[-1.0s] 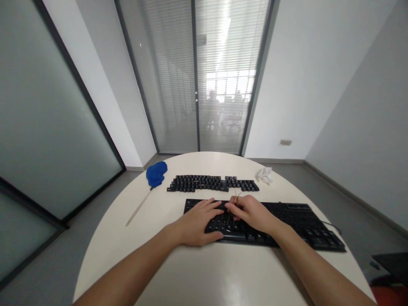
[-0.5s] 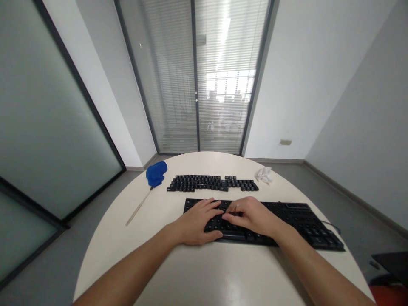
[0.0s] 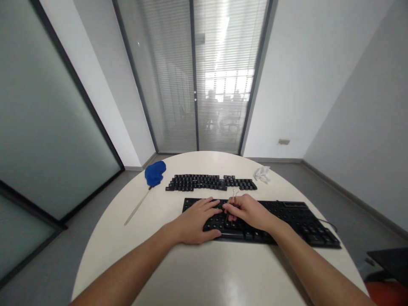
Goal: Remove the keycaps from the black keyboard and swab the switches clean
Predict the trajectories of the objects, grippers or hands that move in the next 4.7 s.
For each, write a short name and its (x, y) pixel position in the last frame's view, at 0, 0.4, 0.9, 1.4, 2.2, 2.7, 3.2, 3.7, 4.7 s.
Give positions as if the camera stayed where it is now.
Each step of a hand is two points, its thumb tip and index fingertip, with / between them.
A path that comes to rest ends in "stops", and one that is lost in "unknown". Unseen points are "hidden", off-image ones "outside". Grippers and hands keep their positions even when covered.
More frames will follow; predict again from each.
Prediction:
left hand: (220, 237)/(225, 211) (220, 236)/(225, 212) (219, 237)/(225, 213) (220, 233)/(225, 211) (218, 225)/(219, 217) (217, 227)/(219, 217) (214, 217)/(216, 212) (213, 217)/(216, 210) (214, 217)/(216, 214)
right hand: (223, 206)/(228, 215) (223, 205)/(226, 214) (225, 213)/(230, 223) (225, 208)/(228, 218) (219, 209)/(218, 215) (218, 211)/(218, 215) (220, 206)/(215, 208) (220, 208)/(213, 205) (218, 205)/(214, 204)

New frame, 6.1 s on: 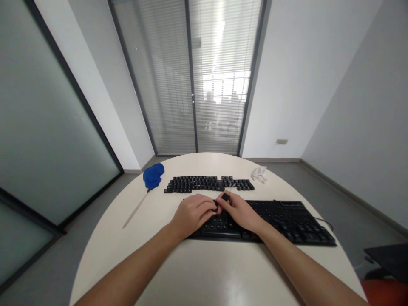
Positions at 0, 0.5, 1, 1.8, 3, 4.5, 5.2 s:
black keyboard: (254, 221) (254, 221) (254, 221) (254, 221) (254, 221) (241, 221) (241, 222)
wire keycap puller: (225, 198) (228, 198) (228, 198) (229, 199) (231, 201) (224, 209) (225, 206)
black keycap: (216, 205) (191, 191) (190, 190) (190, 190) (189, 191) hidden hidden
left hand: (214, 211)/(216, 210) (196, 193)/(197, 189) (194, 192)/(196, 190) (193, 193)/(195, 190) (211, 199)/(211, 194) (213, 235)/(212, 203) (217, 230)/(217, 220)
right hand: (216, 197)/(218, 205) (221, 192)/(220, 204) (221, 193)/(220, 204) (222, 193)/(220, 204) (228, 194)/(226, 204) (220, 206)/(222, 213) (220, 205)/(222, 215)

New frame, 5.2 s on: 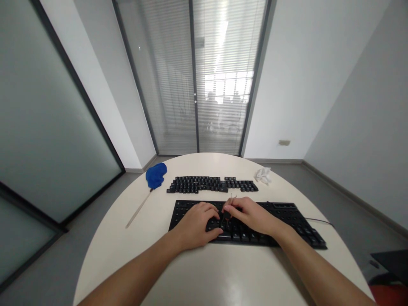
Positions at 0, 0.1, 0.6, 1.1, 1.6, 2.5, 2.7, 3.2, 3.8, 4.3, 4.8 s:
left hand: (221, 231)/(220, 222) (221, 232)/(220, 222) (221, 230)/(222, 226) (215, 223)/(220, 213) (214, 220)/(218, 208) (214, 219)/(220, 215) (213, 217)/(218, 215) (216, 216)/(221, 213) (217, 216)/(217, 209) (216, 216)/(218, 213) (218, 220)/(218, 215)
right hand: (224, 207)/(225, 216) (226, 203)/(226, 214) (227, 204)/(230, 215) (224, 203)/(224, 212) (224, 200)/(227, 212) (222, 206)/(218, 204) (222, 208)/(217, 208) (225, 202)/(219, 202) (223, 203)/(218, 204) (222, 203)/(218, 203) (219, 203)/(218, 208)

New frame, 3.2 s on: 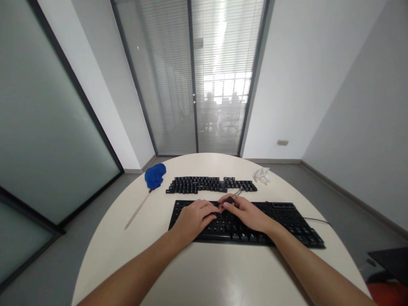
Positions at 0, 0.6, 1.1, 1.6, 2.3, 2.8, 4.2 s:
black keycap: hidden (215, 210) (215, 213) (215, 215) (207, 204) (201, 191) (197, 191)
left hand: (216, 216)/(220, 213) (217, 216)/(217, 209) (216, 216)/(218, 213) (218, 220)/(218, 215) (209, 206)/(210, 203) (201, 194)/(203, 191) (200, 192)/(201, 190)
right hand: (224, 203)/(219, 202) (223, 203)/(217, 205) (222, 203)/(217, 203) (218, 204)/(218, 208) (222, 200)/(223, 205) (228, 197)/(230, 201) (231, 196)/(232, 205)

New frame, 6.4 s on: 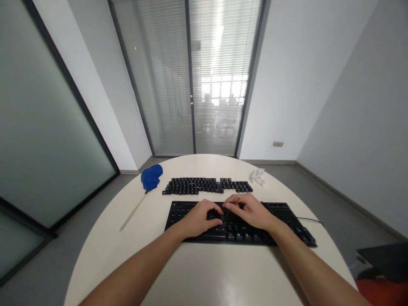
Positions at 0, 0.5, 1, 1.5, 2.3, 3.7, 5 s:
black keyboard: (238, 223) (238, 223) (238, 223) (238, 223) (238, 223) (239, 223) (226, 223)
wire keycap puller: (231, 203) (230, 202) (230, 201) (229, 203) (229, 204) (229, 205) (225, 208)
black keycap: hidden hidden (222, 217) (212, 189) (197, 192) hidden hidden
left hand: (221, 223)/(222, 215) (220, 221)/(223, 211) (223, 220)/(226, 218) (212, 192)/(215, 188) (201, 193)/(203, 192) (219, 214)/(223, 205) (204, 218)/(209, 214)
right hand: (225, 205)/(234, 217) (223, 201)/(226, 209) (224, 200)/(233, 210) (224, 200)/(233, 210) (224, 201)/(233, 210) (224, 203)/(230, 211) (217, 211)/(225, 218)

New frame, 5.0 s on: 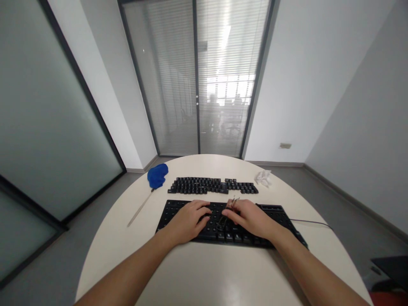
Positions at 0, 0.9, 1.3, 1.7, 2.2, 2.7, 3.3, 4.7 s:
black keycap: hidden hidden hidden hidden hidden hidden (215, 220) (209, 192)
left hand: (208, 218)/(214, 214) (219, 231)/(220, 221) (219, 231)/(221, 224) (217, 229)/(219, 221) (215, 227)/(219, 219) (216, 230)/(219, 219) (215, 221)/(220, 216) (211, 194)/(213, 192)
right hand: (222, 211)/(229, 218) (220, 211)/(226, 218) (220, 210)/(228, 217) (220, 215)/(226, 218) (219, 213)/(225, 218) (217, 211)/(225, 218) (219, 203)/(227, 215) (226, 199)/(238, 211)

